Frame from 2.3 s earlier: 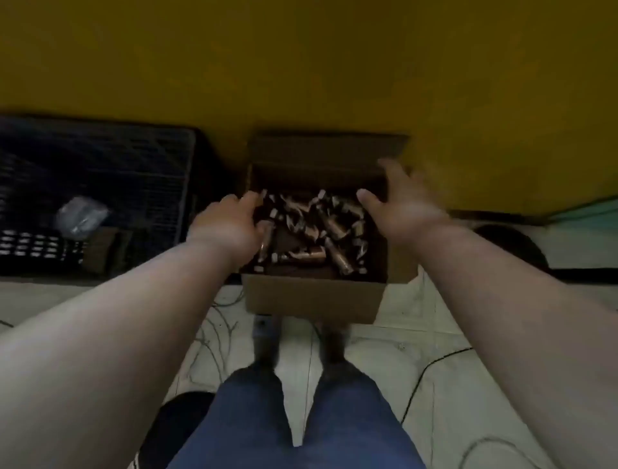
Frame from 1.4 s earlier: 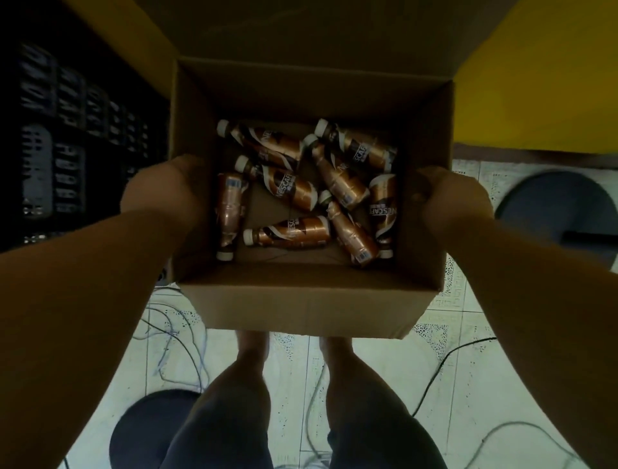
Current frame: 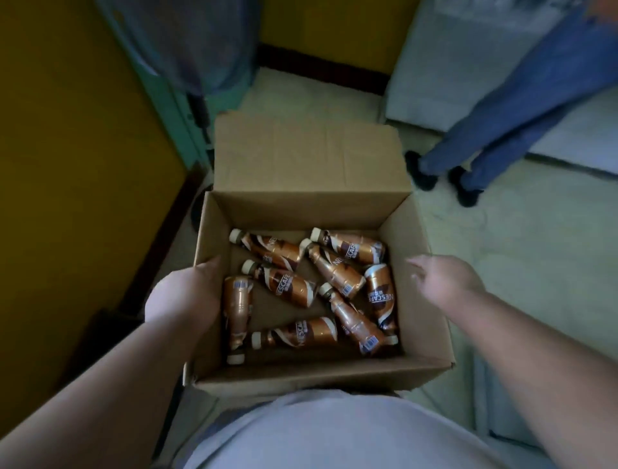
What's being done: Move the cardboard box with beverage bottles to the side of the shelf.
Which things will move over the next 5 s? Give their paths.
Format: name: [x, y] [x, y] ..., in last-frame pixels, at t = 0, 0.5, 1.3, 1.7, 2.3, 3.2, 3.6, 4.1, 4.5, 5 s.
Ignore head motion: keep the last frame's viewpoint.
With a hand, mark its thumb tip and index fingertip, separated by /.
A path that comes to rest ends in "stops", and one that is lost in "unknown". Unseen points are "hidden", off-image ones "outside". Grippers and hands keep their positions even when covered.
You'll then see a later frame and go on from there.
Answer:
open cardboard box: [314, 280] [475, 216] outside outside outside outside outside outside outside outside
brown Nescafe bottle: [238, 314] [403, 203] [609, 173] outside outside outside outside outside outside outside
brown Nescafe bottle: [335, 270] [501, 212] outside outside outside outside outside outside outside outside
brown Nescafe bottle: [283, 284] [448, 203] outside outside outside outside outside outside outside outside
brown Nescafe bottle: [270, 249] [454, 170] outside outside outside outside outside outside outside outside
brown Nescafe bottle: [299, 334] [435, 251] outside outside outside outside outside outside outside outside
brown Nescafe bottle: [351, 246] [525, 204] outside outside outside outside outside outside outside outside
brown Nescafe bottle: [354, 322] [486, 265] outside outside outside outside outside outside outside outside
brown Nescafe bottle: [381, 300] [527, 260] outside outside outside outside outside outside outside outside
left hand: [201, 286]/[218, 250] [405, 159]/[422, 141] outside outside outside outside outside outside outside outside
right hand: [414, 273]/[407, 256] [584, 251]/[574, 247] outside outside outside outside outside outside outside outside

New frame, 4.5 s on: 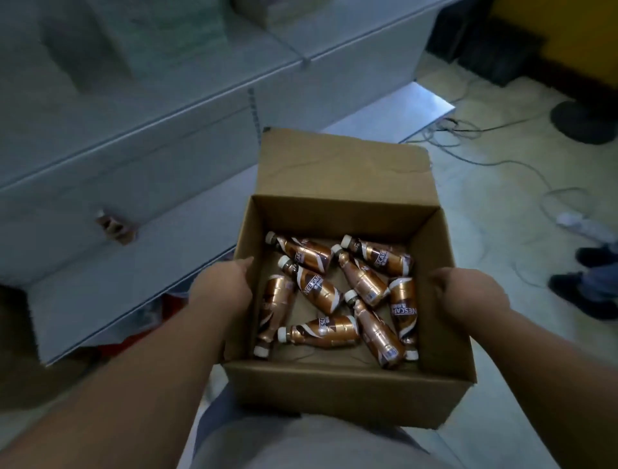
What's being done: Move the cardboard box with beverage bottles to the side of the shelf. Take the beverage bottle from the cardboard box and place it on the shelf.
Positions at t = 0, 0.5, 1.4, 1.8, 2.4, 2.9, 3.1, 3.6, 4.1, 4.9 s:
open cardboard box: [346, 288] [345, 302] [313, 352] stops
brown Nescafe bottle: [273, 309] [282, 282] [279, 332] [277, 337] [273, 345] [250, 272] [187, 265] [133, 262] [153, 238] [150, 226]
brown Nescafe bottle: [362, 277] [356, 290] [316, 354] [315, 353] [320, 346] [276, 301] [226, 275] [160, 261] [184, 232] [179, 217]
brown Nescafe bottle: [312, 285] [320, 282] [300, 340] stops
brown Nescafe bottle: [302, 252] [328, 253] [310, 322] stops
brown Nescafe bottle: [323, 332] [307, 318] [289, 360] stops
brown Nescafe bottle: [380, 255] [385, 291] [337, 355] [332, 358] stops
brown Nescafe bottle: [376, 331] [344, 337] [304, 378] stops
brown Nescafe bottle: [405, 313] [368, 329] [315, 380] [307, 381] stops
left hand: [237, 286]/[251, 252] [267, 245]/[289, 229] [274, 317]/[288, 311] [276, 338]/[287, 334] [279, 335]/[290, 337] [238, 280]/[250, 282] [161, 275]/[189, 265] [114, 264]/[122, 257] [141, 232]/[141, 234] [139, 222]/[130, 212]
right hand: [441, 283]/[430, 273] [413, 336]/[418, 321] [336, 390]/[343, 383] [309, 368]/[314, 370] [316, 345]/[321, 351] [271, 292]/[267, 290] [214, 271]/[213, 268] [130, 257]/[135, 254] [163, 234]/[166, 228] [154, 221]/[159, 211]

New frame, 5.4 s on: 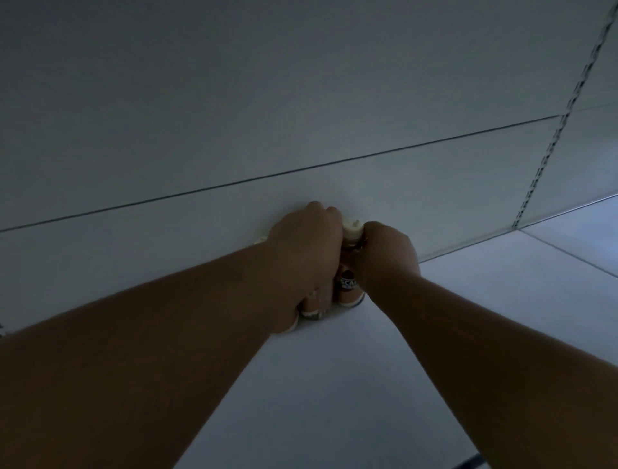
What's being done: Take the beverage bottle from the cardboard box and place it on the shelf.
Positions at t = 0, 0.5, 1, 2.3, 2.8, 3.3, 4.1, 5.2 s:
brown Nescafe bottle: [317, 295] [309, 270] stops
brown Nescafe bottle: [351, 271] [341, 244] stops
brown Nescafe bottle: outside outside outside outside outside [428, 351] [394, 264] hidden
brown Nescafe bottle: outside outside outside outside outside [542, 376] [415, 249] [420, 260]
left hand: [325, 244]/[328, 226] [400, 291]/[400, 253] outside outside outside [454, 312]/[438, 314] [398, 230]/[401, 218] outside
right hand: [336, 250]/[354, 248] [430, 256]/[444, 202] outside outside outside [532, 309]/[537, 317] [406, 230]/[427, 218] outside

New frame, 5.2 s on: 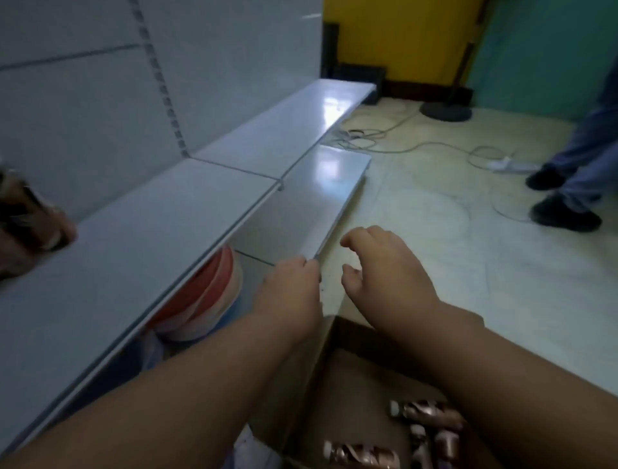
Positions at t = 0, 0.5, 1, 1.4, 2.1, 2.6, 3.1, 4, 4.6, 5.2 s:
brown Nescafe bottle: [363, 455] [363, 455] [369, 464] [351, 377] [92, 215] [59, 170] [65, 187] stops
brown Nescafe bottle: [429, 413] [429, 413] [429, 415] [402, 350] [134, 181] [93, 157] [91, 167] [97, 165] stops
brown Nescafe bottle: [420, 450] [420, 450] [420, 450] [420, 450] [420, 450] [420, 450] [420, 450] [420, 450] [420, 450] [383, 443]
brown Nescafe bottle: [447, 450] [447, 450] [447, 450] [447, 450] [447, 450] [447, 450] [447, 450] [447, 450] [447, 450] [417, 417]
left hand: [320, 298]/[321, 279] [381, 432]/[385, 413] [350, 467]/[354, 445] [358, 379]/[353, 359] [79, 158]/[68, 158] [56, 157]/[45, 131] [44, 144]/[40, 137] [339, 278]/[340, 255] [402, 422]/[403, 412] [384, 407]/[377, 416]
right hand: [346, 265]/[343, 242] [430, 416]/[432, 400] [414, 426]/[408, 399] [380, 334]/[387, 327] [104, 135]/[128, 140] [76, 126]/[98, 135] [70, 139]/[95, 140] [364, 235]/[364, 205] [419, 407]/[422, 386] [423, 391]/[438, 398]

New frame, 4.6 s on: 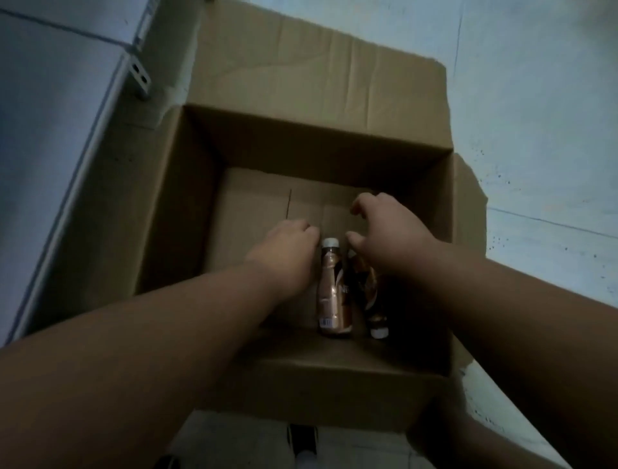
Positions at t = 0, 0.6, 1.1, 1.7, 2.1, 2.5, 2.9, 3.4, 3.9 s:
brown Nescafe bottle: [333, 290] [296, 279] [245, 274] hidden hidden hidden hidden hidden hidden
brown Nescafe bottle: [369, 295] [339, 242] [314, 254] hidden hidden hidden hidden hidden hidden
left hand: [317, 257]/[320, 243] [299, 237]/[292, 247] [265, 228]/[244, 232] unknown
right hand: [341, 233]/[347, 205] [352, 208]/[371, 212] [315, 264]/[315, 234] unknown

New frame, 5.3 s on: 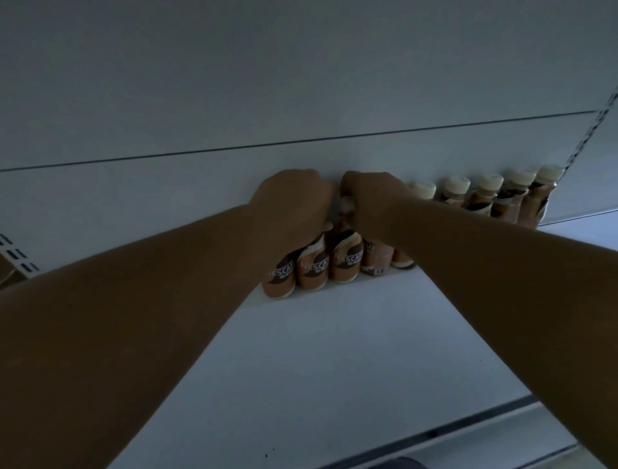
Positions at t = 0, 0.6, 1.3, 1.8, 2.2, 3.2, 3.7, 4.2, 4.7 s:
brown Nescafe bottle: [312, 256] [313, 255] [320, 277] [320, 277] [320, 277] [320, 277] hidden hidden hidden
brown Nescafe bottle: [378, 254] [378, 254] [383, 238] [382, 245] [381, 243] [382, 241] [392, 253] stops
brown Nescafe bottle: [410, 237] [410, 237] [416, 229] [419, 234] [414, 234] [413, 232] [425, 235] stops
brown Nescafe bottle: [449, 200] [449, 200] [449, 200] [449, 200] [449, 200] [449, 200] [449, 200] [458, 228] [459, 224]
brown Nescafe bottle: [482, 198] [482, 198] [482, 198] [482, 198] [482, 198] [482, 198] [482, 198] [478, 222] [481, 222]
left hand: [334, 215]/[321, 196] [323, 214]/[318, 192] [382, 202]/[391, 185] [409, 206]/[398, 192] [407, 197]/[388, 191] [394, 201]/[394, 189] [401, 200]/[403, 188] [474, 191]/[474, 174] [471, 192]/[478, 180]
right hand: [346, 209]/[343, 193] [345, 204]/[343, 188] [421, 199]/[420, 180] [416, 196]/[429, 181] [411, 195]/[412, 182] [418, 196]/[411, 183] [443, 191]/[447, 175] [492, 203]/[475, 170] [483, 187]/[490, 171]

